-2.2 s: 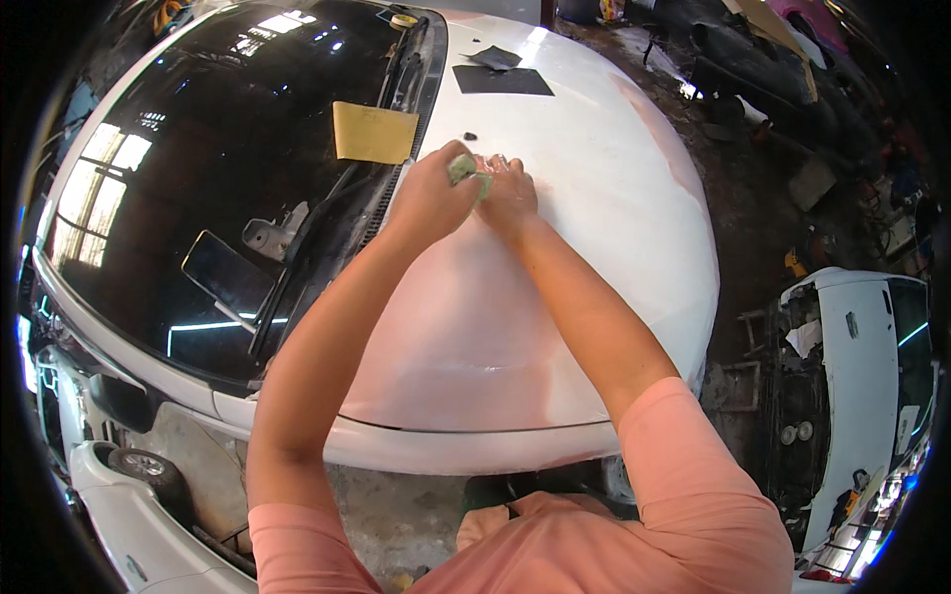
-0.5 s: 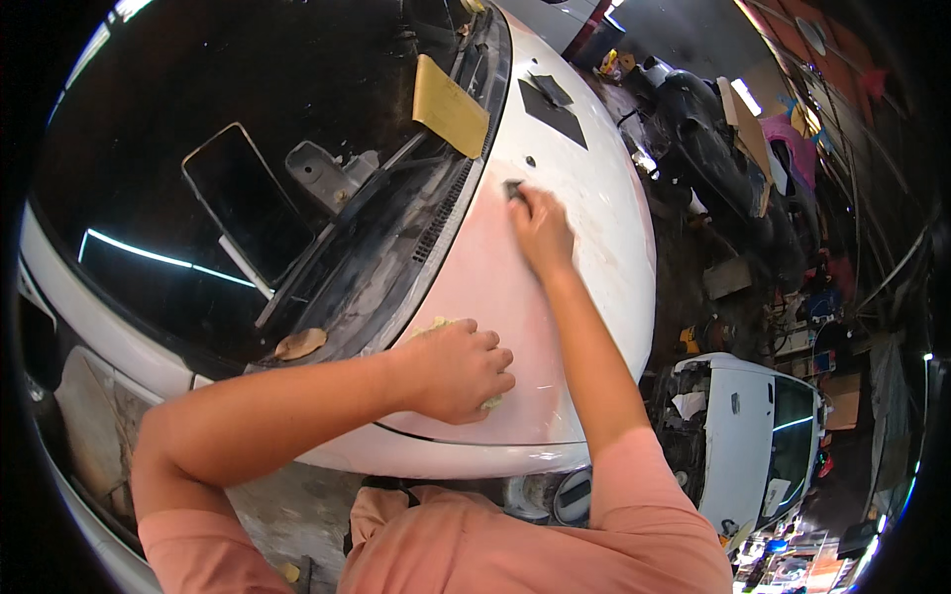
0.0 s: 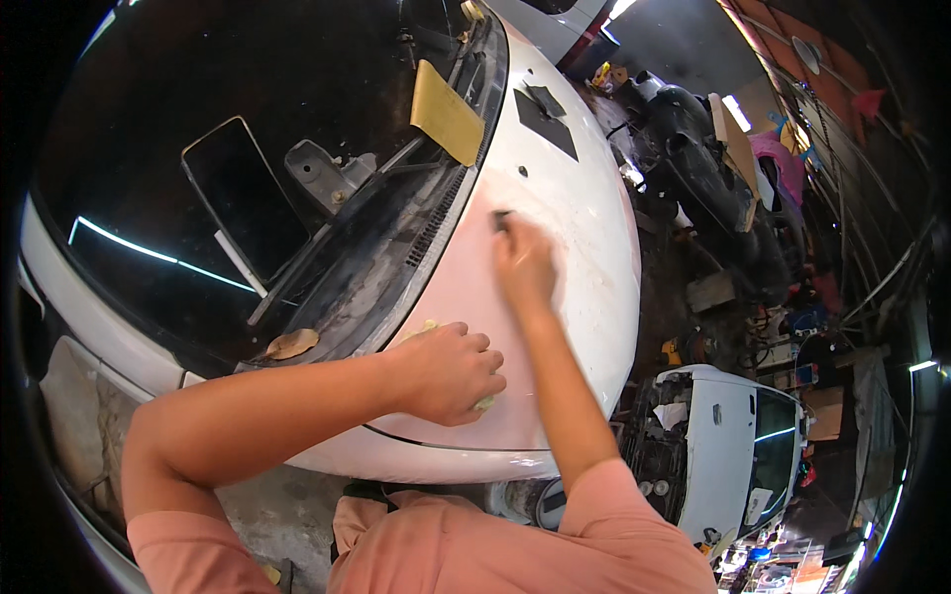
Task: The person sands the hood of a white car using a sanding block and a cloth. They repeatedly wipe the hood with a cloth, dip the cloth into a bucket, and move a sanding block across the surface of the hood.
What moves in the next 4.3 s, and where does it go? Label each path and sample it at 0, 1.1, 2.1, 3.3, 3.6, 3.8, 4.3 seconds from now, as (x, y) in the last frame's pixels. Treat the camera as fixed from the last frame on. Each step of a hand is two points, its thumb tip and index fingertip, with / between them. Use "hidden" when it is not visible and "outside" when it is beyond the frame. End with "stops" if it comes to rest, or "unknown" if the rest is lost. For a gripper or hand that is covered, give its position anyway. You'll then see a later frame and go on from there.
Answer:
black sanding block: (502, 223) (494, 256) (513, 254) (577, 230) (536, 313) (567, 214) (567, 213)
right hand: (509, 237)/(516, 222) (506, 257)/(516, 245) (525, 273)/(532, 258) (566, 246)/(571, 235) (536, 310)/(542, 293) (562, 227)/(569, 218) (563, 227)/(569, 216)

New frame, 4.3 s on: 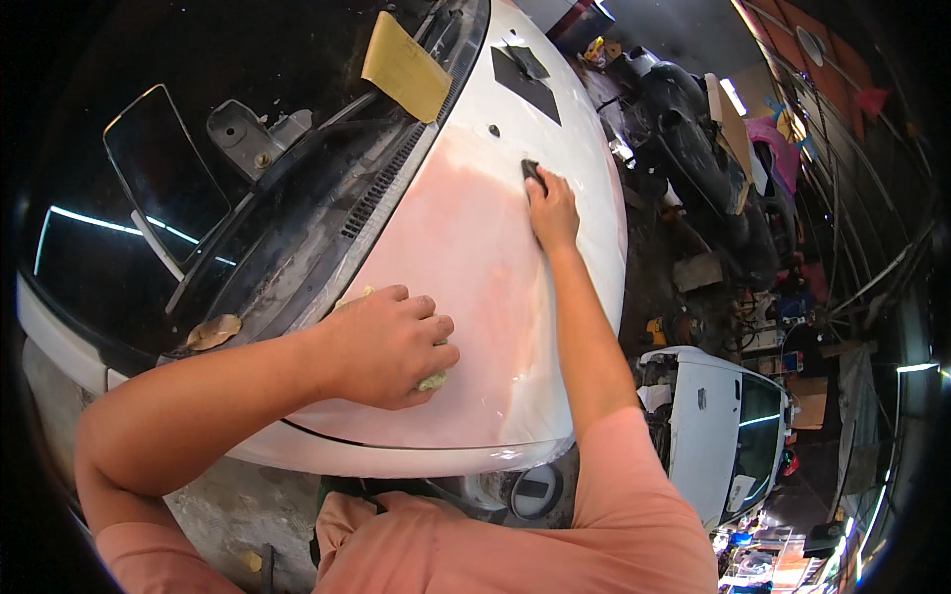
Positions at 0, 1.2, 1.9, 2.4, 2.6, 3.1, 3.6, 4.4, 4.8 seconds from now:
green cloth: (429, 380) (416, 375) (424, 374) (425, 372) (411, 375) (416, 353) (416, 292) (559, 347) (559, 347)
black sanding block: (532, 177) (482, 320) (508, 197) (515, 194) (479, 276) (465, 296) (587, 336) (573, 326) (569, 327)
left hand: (425, 388)/(424, 360) (413, 382)/(412, 356) (417, 382)/(421, 357) (414, 380)/(421, 356) (402, 383)/(410, 357) (406, 363)/(445, 327) (412, 299)/(416, 273) (540, 317)/(525, 262) (490, 223)/(468, 169)
right hand: (527, 191)/(535, 180) (486, 323)/(493, 296) (500, 219)/(509, 205) (510, 214)/(519, 202) (480, 277)/(489, 255) (471, 312)/(479, 285) (611, 328)/(600, 317) (599, 326)/(591, 314) (595, 327)/(587, 316)

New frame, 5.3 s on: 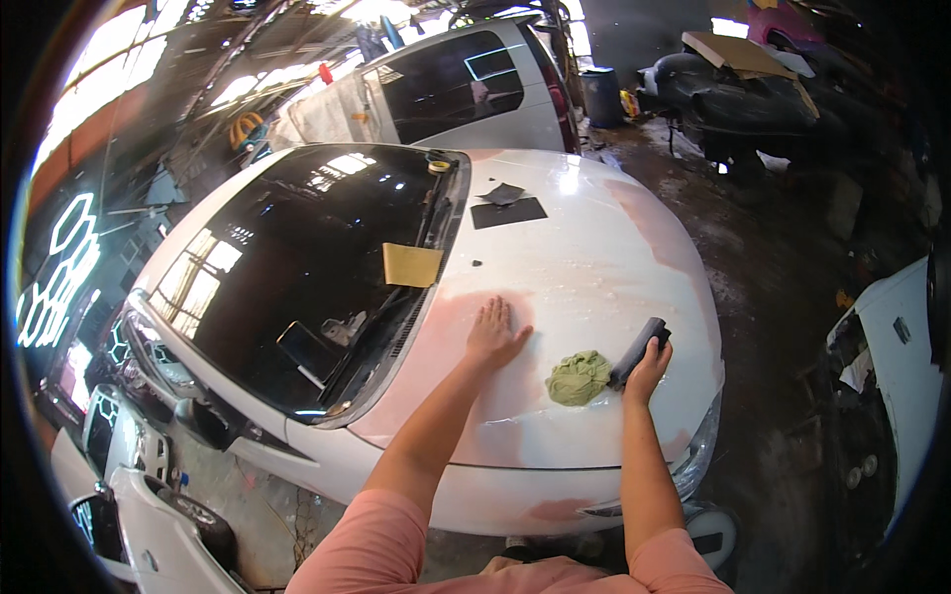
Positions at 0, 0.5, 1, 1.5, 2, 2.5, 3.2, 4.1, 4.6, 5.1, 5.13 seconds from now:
green cloth: (578, 377) (578, 377) (578, 377) (578, 377) (578, 377) (578, 377) (578, 377) (548, 345) (486, 337) (490, 315) (483, 329)
black sanding block: (639, 352) (635, 349) (638, 354) (654, 358) (665, 355) (660, 354) (653, 352) (619, 341) (520, 287) (522, 297) (522, 308)
left hand: (528, 326)/(500, 299) (529, 391)/(502, 355) (528, 379)/(517, 339) (524, 351)/(536, 316) (466, 362)/(482, 326) (424, 372)/(437, 336) (540, 322)/(511, 293) (549, 352)/(548, 337) (495, 345)/(491, 329) (501, 328)/(505, 309) (491, 341)/(496, 322)
right hand: (656, 337)/(658, 333) (652, 336)/(654, 330) (656, 341)/(657, 336) (671, 344)/(669, 341) (680, 343)/(680, 340) (678, 342)/(675, 340) (671, 339)/(668, 335) (613, 322)/(618, 316) (516, 300)/(527, 287) (521, 302)/(530, 293) (520, 314)/(530, 305)

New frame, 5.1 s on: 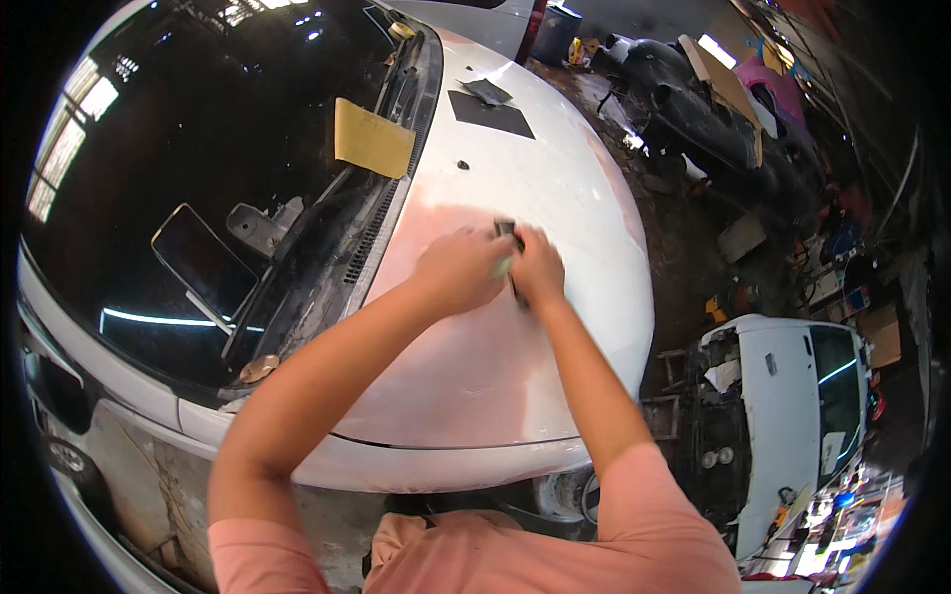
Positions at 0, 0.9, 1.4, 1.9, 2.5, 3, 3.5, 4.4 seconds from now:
green cloth: (501, 269) (447, 321) (451, 318) (457, 323) (464, 319) (438, 272) (386, 200) (388, 209)
black sanding block: (508, 238) (500, 258) (511, 280) (514, 273) (522, 216) (502, 221) (463, 198) hidden
left hand: (491, 281)/(499, 255) (445, 329)/(444, 311) (445, 330)/(443, 311) (449, 331)/(446, 312) (457, 330)/(456, 308) (441, 281)/(434, 264) (401, 210)/(395, 197) (413, 218)/(402, 204)
right hand: (507, 245)/(517, 235) (499, 250)/(507, 236) (502, 264)/(507, 246) (509, 266)/(516, 249) (522, 228)/(529, 216) (494, 227)/(504, 211) (455, 212)/(461, 197) (449, 237)/(457, 222)

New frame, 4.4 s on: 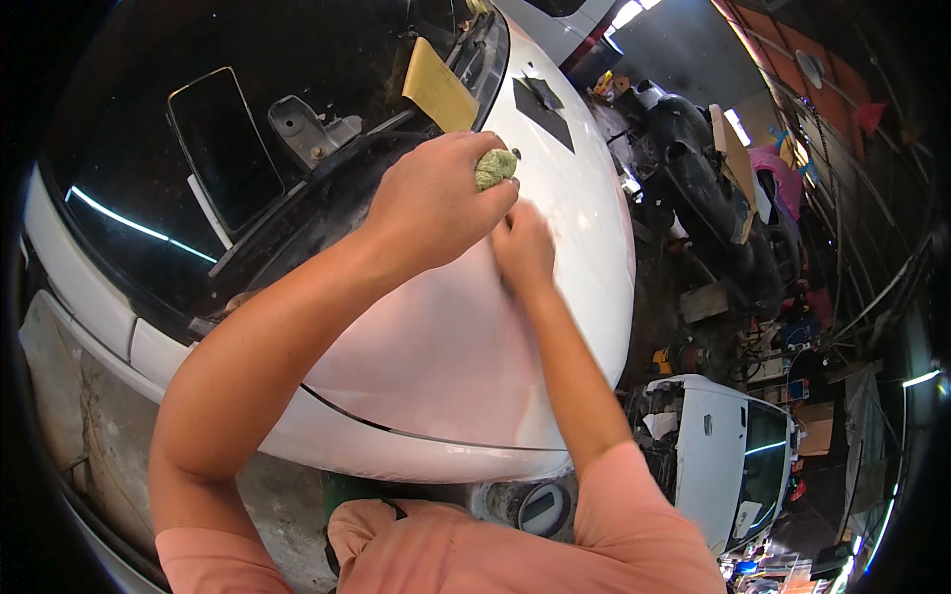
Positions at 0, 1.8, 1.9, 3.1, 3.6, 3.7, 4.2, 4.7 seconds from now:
green cloth: (495, 168) (466, 187) (463, 186) hidden (598, 510) (609, 490) (547, 250) (589, 312)
black sanding block: hidden (451, 245) (443, 250) (385, 236) (448, 258) (462, 275) (453, 222) (479, 189)
left hand: (508, 188)/(493, 169) (488, 178)/(482, 177) (488, 176)/(483, 177) (413, 219)/(399, 161) (446, 278)/(451, 249) (458, 299)/(462, 267) (454, 231)/(466, 212) (474, 197)/(479, 178)
right hand: (490, 220)/(499, 208) (431, 264)/(454, 248) (428, 273)/(453, 252) (502, 496)/(510, 499) (618, 508)/(603, 496) (629, 492)/(614, 477) (549, 244)/(550, 235) (601, 299)/(595, 301)

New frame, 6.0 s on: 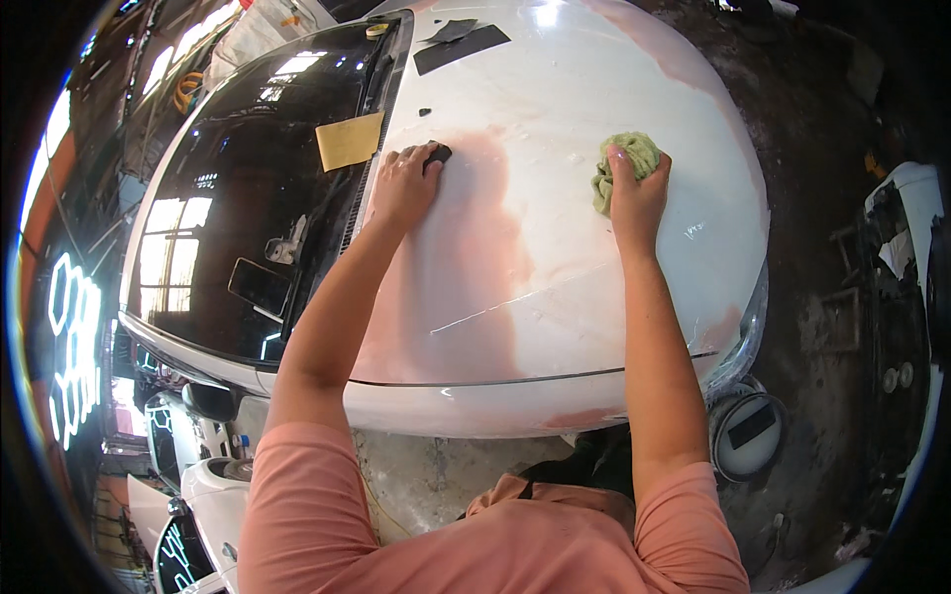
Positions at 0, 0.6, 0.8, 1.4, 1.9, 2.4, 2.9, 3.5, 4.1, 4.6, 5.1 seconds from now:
green cloth: (624, 168) (642, 164) (624, 166) (630, 168) (644, 164) (645, 165) (641, 165) (624, 168) (634, 167) (639, 165) (432, 231)
black sanding block: (435, 157) (439, 226) (430, 172) (446, 153) (445, 182) (440, 220) (421, 238) (403, 187) (408, 172) (446, 165) (390, 269)
left hand: (435, 167)/(431, 148) (439, 232)/(435, 208) (430, 177)/(425, 157) (446, 173)/(439, 153) (443, 193)/(437, 172) (443, 234)/(437, 206) (426, 241)/(418, 217) (406, 196)/(398, 176) (413, 181)/(403, 167) (445, 178)/(443, 162) (396, 292)/(385, 260)
right hand: (614, 147)/(632, 151) (636, 141)/(654, 148) (615, 144)/(638, 148) (623, 144)/(642, 149) (637, 142)/(657, 148) (637, 141)/(657, 147) (632, 142)/(654, 147) (616, 140)/(639, 143) (627, 145)/(648, 146) (635, 142)/(662, 135) (435, 246)/(424, 206)

